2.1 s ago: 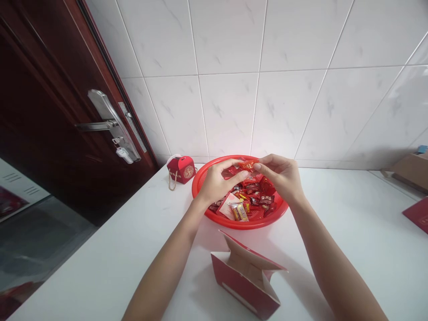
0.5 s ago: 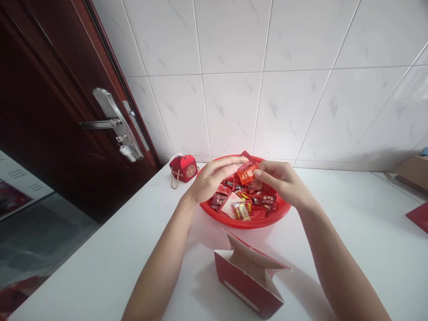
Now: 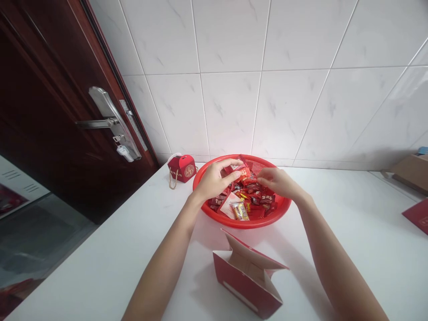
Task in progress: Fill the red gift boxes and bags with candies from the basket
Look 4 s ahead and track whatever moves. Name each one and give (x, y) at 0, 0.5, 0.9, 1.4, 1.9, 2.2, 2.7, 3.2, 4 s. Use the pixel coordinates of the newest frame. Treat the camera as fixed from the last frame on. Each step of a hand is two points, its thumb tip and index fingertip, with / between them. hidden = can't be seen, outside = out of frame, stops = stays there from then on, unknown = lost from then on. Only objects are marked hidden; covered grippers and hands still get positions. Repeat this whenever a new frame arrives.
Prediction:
bunch of dark red candy packets: hidden hidden (264, 202) (254, 176) (251, 173) (250, 171) (240, 165) (240, 166) (246, 166)
left hand: (242, 172)/(245, 166) (244, 178)/(247, 172) (243, 178)/(245, 162) (246, 178)/(249, 167) (246, 180)/(251, 165) (248, 175)/(249, 165) (235, 171)/(235, 161) (235, 170)/(235, 160) (238, 167)/(234, 153)
right hand: (257, 179)/(257, 184) (266, 210)/(262, 203) (264, 198)/(262, 203) (258, 168)/(254, 170) (259, 168)/(250, 169) (257, 166)/(250, 165) (257, 185)/(253, 184) (248, 194)/(245, 189) (253, 168)/(250, 163)

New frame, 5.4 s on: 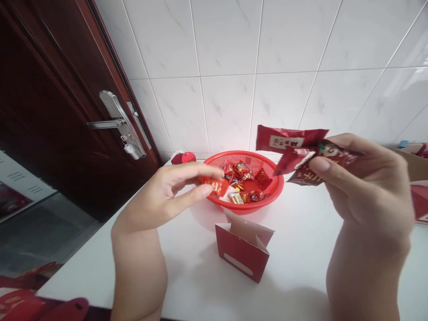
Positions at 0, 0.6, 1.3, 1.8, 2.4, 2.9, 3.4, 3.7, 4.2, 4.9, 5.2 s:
red gift bag with window: (243, 247) (243, 247) (243, 247) (235, 241) (237, 243) (238, 242) (238, 244) (238, 244) (237, 246) (237, 240) (237, 236)
small orange-red candy: (214, 185) (234, 230) hidden hidden hidden hidden hidden hidden hidden hidden hidden
bunch of dark red candy packets: (304, 154) (274, 228) (268, 227) (262, 216) (256, 213) (262, 200) (246, 207) (245, 213) (239, 233) hidden hidden
left hand: (217, 190)/(228, 176) (236, 222)/(247, 231) (230, 214)/(233, 224) (233, 236)/(233, 226) (234, 249)/(239, 222) (235, 246)/(241, 217) (236, 239)/(236, 217) (235, 240)/(238, 214) (234, 240)/(246, 191) (234, 230)/(249, 193) (224, 226)/(243, 192)
right hand: (307, 160)/(316, 152) (270, 229)/(270, 239) (270, 227)/(266, 238) (260, 221)/(254, 220) (251, 214)/(245, 219) (248, 206)/(241, 208) (236, 209)/(232, 211) (242, 213)/(231, 220) (246, 218)/(249, 226) (260, 207)/(265, 211) (259, 208)/(265, 216)

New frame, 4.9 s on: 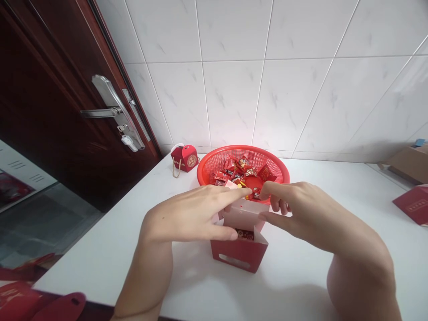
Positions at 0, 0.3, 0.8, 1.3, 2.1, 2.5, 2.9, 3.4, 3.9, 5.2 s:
red gift bag with window: (239, 242) (240, 236) (244, 207) (190, 154) (192, 156) (203, 161) (219, 173) (227, 171) (242, 187) (251, 189)
left hand: (238, 233)/(254, 192) (227, 228)/(248, 191) (233, 173)/(234, 174) (144, 118)/(142, 117) (138, 116)/(141, 118) (161, 120)/(160, 120) (193, 128)/(194, 136) (217, 139)/(210, 132) (235, 151)/(229, 142) (241, 149)/(236, 163)
right hand: (266, 208)/(271, 213) (264, 209)/(271, 218) (263, 162)/(266, 178) (240, 204)/(234, 160) (240, 208)/(232, 162) (242, 210)/(232, 160) (244, 203)/(226, 172) (250, 193)/(235, 166) (268, 160)/(262, 138) (271, 153)/(266, 161)

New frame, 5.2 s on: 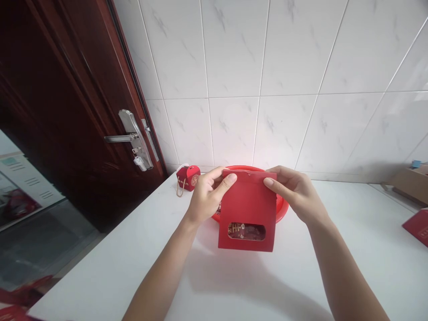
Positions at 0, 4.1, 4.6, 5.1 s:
red gift bag with window: (247, 210) (420, 230) stops
small red gift box with rope handles: (189, 177) (193, 177) (186, 186) (206, 250)
left hand: (239, 174)/(236, 185) (197, 177)/(192, 171) (185, 186)/(174, 186) (207, 270)/(210, 243)

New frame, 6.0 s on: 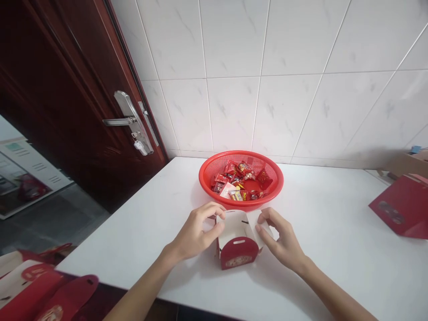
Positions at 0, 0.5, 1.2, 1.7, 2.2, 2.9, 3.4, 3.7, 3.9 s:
pale pink candy packet: (227, 190) (227, 190) (227, 190) (227, 190) (227, 190) (238, 176) (236, 174) stops
gold and white candy: (236, 195) (236, 195) (236, 195) (236, 195) (236, 195) (244, 168) (241, 173) stops
left hand: (223, 223)/(226, 224) (215, 225)/(225, 210) (217, 220)/(226, 211) (225, 192)/(228, 191) unknown
right hand: (259, 223)/(260, 227) (250, 230)/(256, 233) (259, 223)/(260, 226) (271, 205)/(260, 214) (259, 207)/(259, 221) (256, 211)/(256, 223) stops

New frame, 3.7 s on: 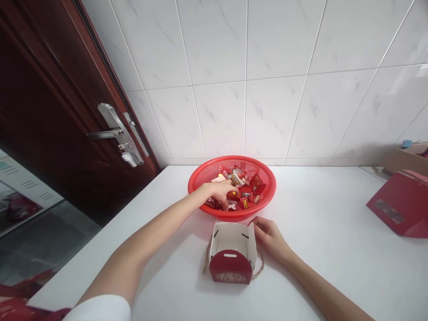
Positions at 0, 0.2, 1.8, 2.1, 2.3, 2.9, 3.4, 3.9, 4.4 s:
pale pink candy packet: (219, 179) (219, 179) (219, 179) (219, 179) (222, 189) (239, 186) stops
red and yellow candy packet: hidden hidden hidden hidden hidden hidden (221, 175) (227, 168) (230, 162)
right hand: (247, 224)/(250, 233) (247, 223)/(252, 234) (248, 167)/(249, 170) (250, 167)/(252, 170) (250, 167)/(252, 170) (249, 168)/(252, 171) (248, 168)/(251, 171) stops

